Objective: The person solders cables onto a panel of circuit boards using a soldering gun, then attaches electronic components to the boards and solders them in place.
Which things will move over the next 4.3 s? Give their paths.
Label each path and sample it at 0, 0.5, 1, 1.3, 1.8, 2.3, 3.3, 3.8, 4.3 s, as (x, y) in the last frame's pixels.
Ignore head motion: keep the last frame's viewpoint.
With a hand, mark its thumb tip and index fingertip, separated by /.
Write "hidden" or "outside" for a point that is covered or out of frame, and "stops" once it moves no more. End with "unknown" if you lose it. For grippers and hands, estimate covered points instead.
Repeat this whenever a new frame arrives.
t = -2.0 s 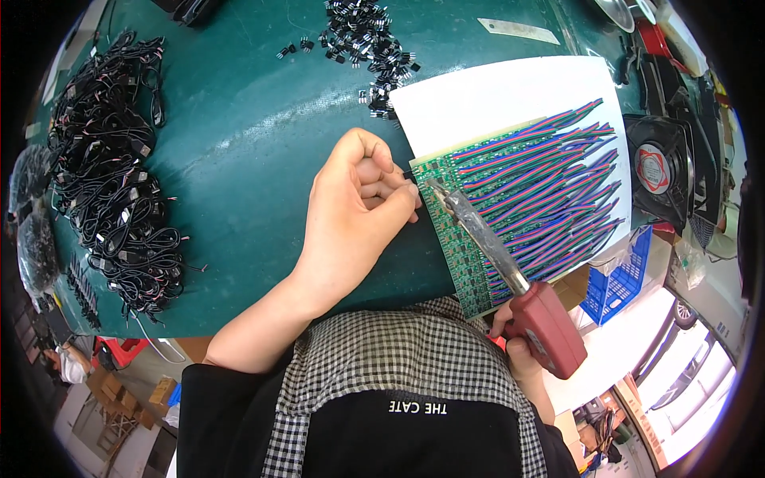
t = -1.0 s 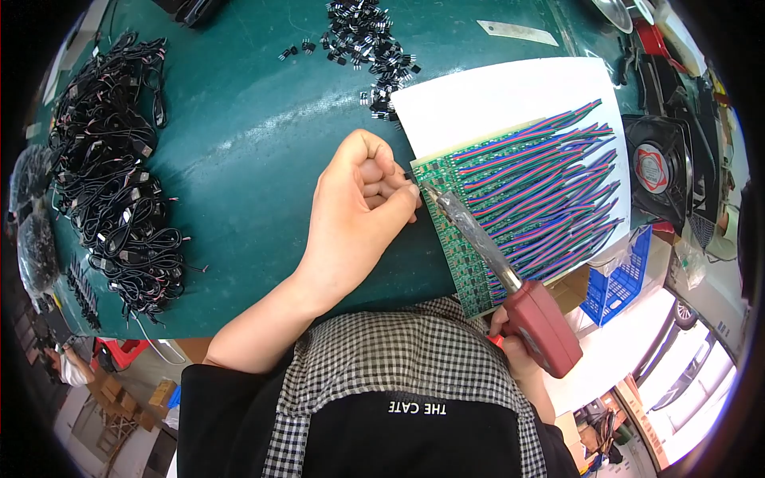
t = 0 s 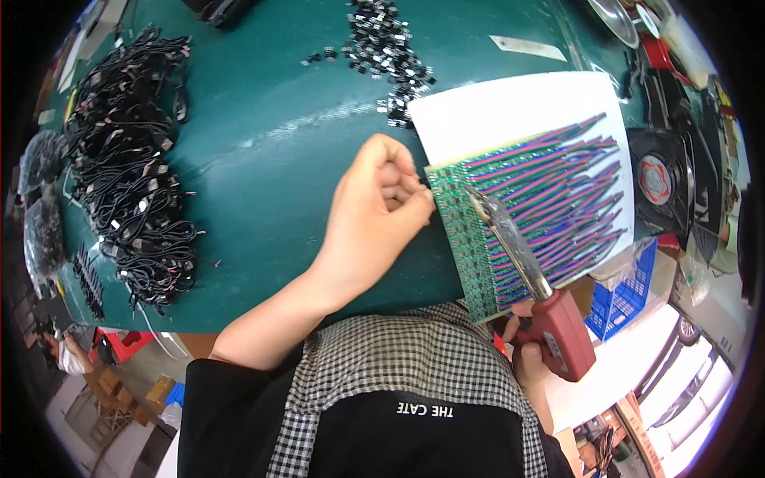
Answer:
red soldering gun: (553, 313) (556, 319) (566, 308) (563, 296) (602, 272) (597, 300) (531, 318) stops
small black three-pin component: (307, 61) (318, 63) hidden hidden hidden (422, 235) (439, 208) (438, 209) hidden
left hand: (428, 192)/(409, 176) (313, 65)/(307, 56) (314, 78)/(314, 76) (324, 82)/(325, 74) (302, 101)/(307, 93) (407, 228)/(413, 218) (433, 209)/(418, 204) (432, 208)/(418, 205) unknown
right hand: (515, 352)/(521, 299) (529, 365)/(527, 304) (506, 264)/(486, 217) (523, 213)/(487, 146) (606, 313)/(583, 231) (581, 352)/(564, 274) (490, 349)/(513, 302) stops

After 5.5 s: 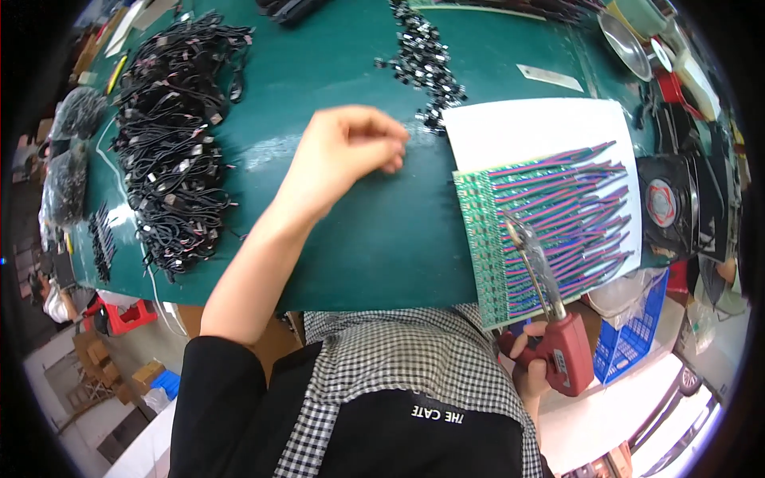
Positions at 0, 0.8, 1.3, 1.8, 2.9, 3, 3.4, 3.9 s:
red soldering gun: (563, 335) (546, 340) (538, 341) (532, 344) (544, 340) (541, 341) (550, 340) (560, 337)
small black three-pin component: (403, 146) (463, 221) (465, 220) hidden (460, 215) stops
left hand: (398, 142)/(406, 137) (455, 220)/(436, 202) (455, 220)/(435, 201) unknown
right hand: (540, 369)/(535, 321) (513, 367)/(515, 335) (495, 370)/(521, 327) (495, 372)/(520, 327) (510, 367)/(516, 329) (503, 368)/(521, 328) (514, 366)/(519, 329) (527, 368)/(529, 325)

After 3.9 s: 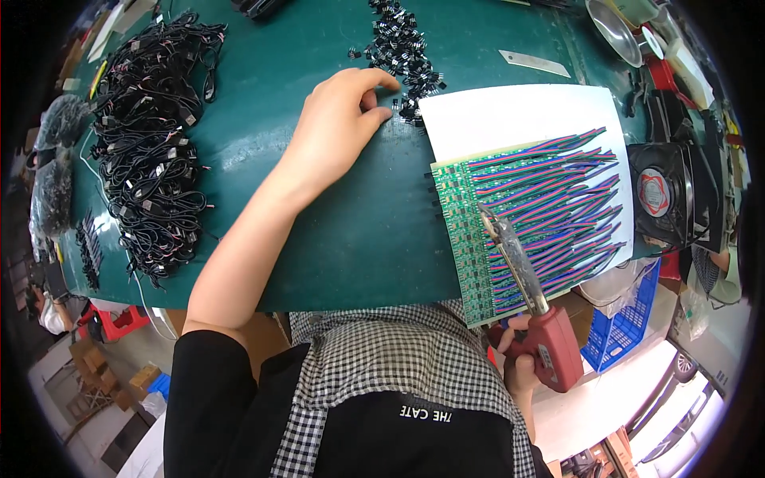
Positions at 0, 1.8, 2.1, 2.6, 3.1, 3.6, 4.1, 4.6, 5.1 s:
red soldering gun: (549, 330) (528, 339) (527, 339) (523, 338) (530, 344) (536, 349) (645, 385) (645, 310) (645, 391)
small black three-pin component: (396, 105) (444, 227) (444, 227) (443, 226) (447, 226) (443, 225) hidden hidden hidden
left hand: (382, 112)/(384, 93) (438, 228)/(424, 211) (438, 227)/(424, 209) (436, 228)/(423, 208) (439, 225)/(424, 209) (435, 224)/(424, 208) (419, 212)/(412, 201) (393, 128)/(393, 101) (394, 119)/(394, 103)
right hand: (515, 362)/(517, 318) (489, 373)/(512, 322) (486, 374)/(510, 323) (482, 371)/(506, 326) (486, 375)/(508, 332) (489, 370)/(502, 339) (630, 374)/(642, 349) (650, 321)/(654, 295) (639, 399)/(644, 367)

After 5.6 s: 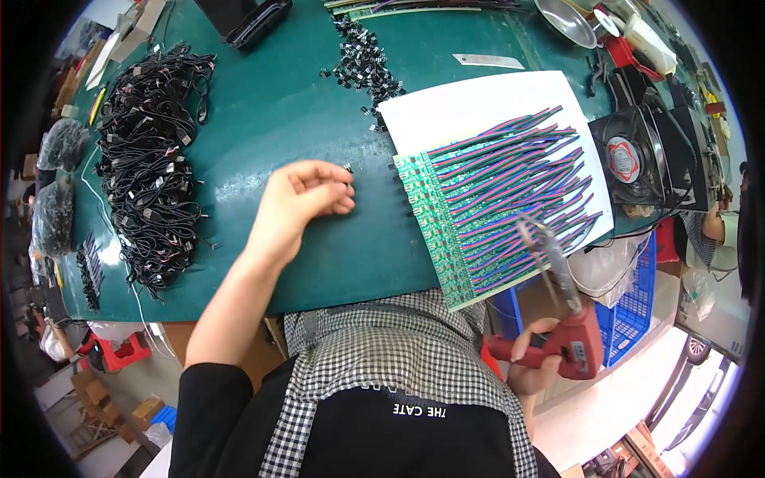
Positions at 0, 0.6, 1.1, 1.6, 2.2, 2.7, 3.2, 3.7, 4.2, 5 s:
red soldering gun: (576, 327) (540, 325) (533, 327) (525, 330) (523, 332) (523, 332) (518, 334) (519, 334) (520, 336) (521, 328)
small black three-pin component: (351, 186) (416, 241) (416, 229) stops
left hand: (343, 187)/(348, 180) (406, 241)/(410, 231) (409, 227)/(390, 214) (414, 226)/(397, 209) stops
right hand: (558, 363)/(550, 312) (520, 367)/(498, 320) (510, 366)/(501, 321) (501, 360)/(496, 329) (489, 368)/(502, 322) (488, 369)/(501, 324) (486, 371)/(501, 321) (488, 370)/(503, 321) (482, 370)/(508, 320) (488, 359)/(504, 323)

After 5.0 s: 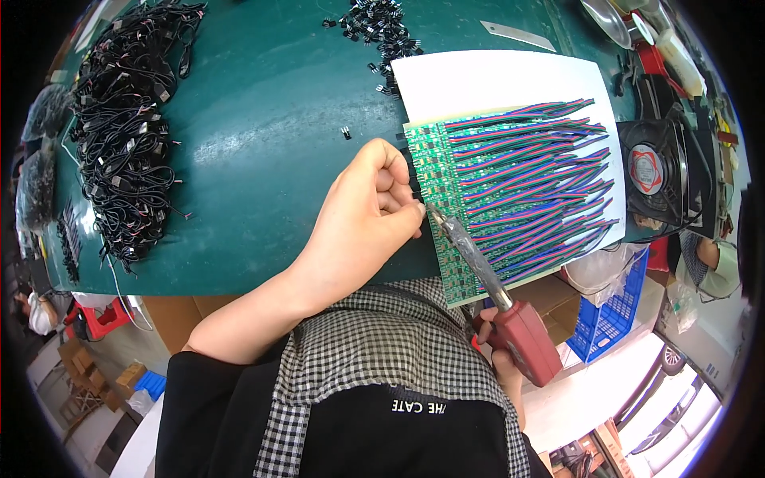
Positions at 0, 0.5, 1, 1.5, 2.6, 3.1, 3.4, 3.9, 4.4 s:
red soldering gun: (516, 323) (519, 325) (549, 330) (550, 329) (533, 337) (516, 334) stops
small black three-pin component: (347, 134) (347, 134) (347, 134) (357, 133) (424, 227) (427, 222) (428, 222) (427, 221) hidden
left hand: (418, 205)/(402, 186) (420, 205)/(403, 184) (418, 207)/(401, 182) (346, 137)/(350, 124) (417, 229)/(417, 218) (416, 221)/(407, 193) stops
right hand: (479, 352)/(498, 315) (480, 350)/(501, 311) (490, 356)/(511, 314) (509, 356)/(515, 309) (482, 363)/(494, 327) (472, 365)/(498, 319) stops

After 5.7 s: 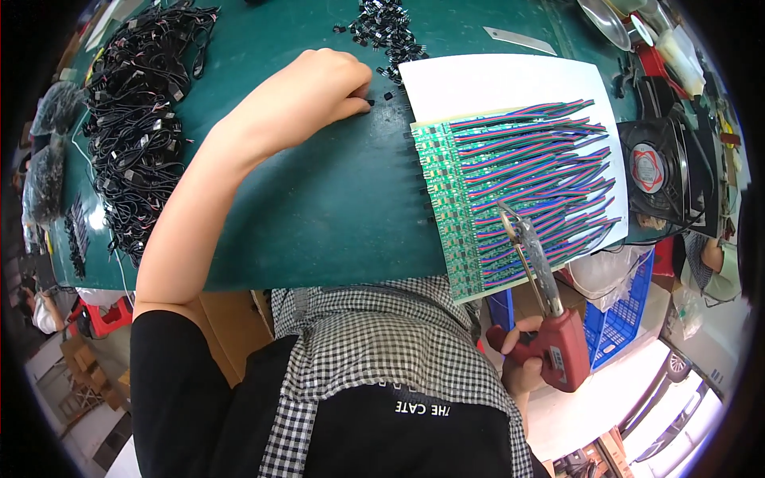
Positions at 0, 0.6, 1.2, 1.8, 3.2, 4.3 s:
red soldering gun: (561, 330) (560, 327) (530, 345) (521, 342) (526, 340) (552, 343)
small black three-pin component: (369, 103) (341, 128) (438, 233) stops
small black three-pin component: hidden (369, 101) (369, 101) (369, 101) (369, 101) (383, 169)
left hand: (362, 103)/(350, 91) (340, 124)/(341, 125) (431, 234)/(416, 216) (431, 231)/(416, 210) (430, 233)/(413, 213) (377, 164)/(380, 164)
right hand: (535, 370)/(522, 316) (536, 368)/(516, 315) (493, 367)/(500, 335) (482, 377)/(504, 327) (488, 370)/(507, 328) (527, 385)/(525, 327)

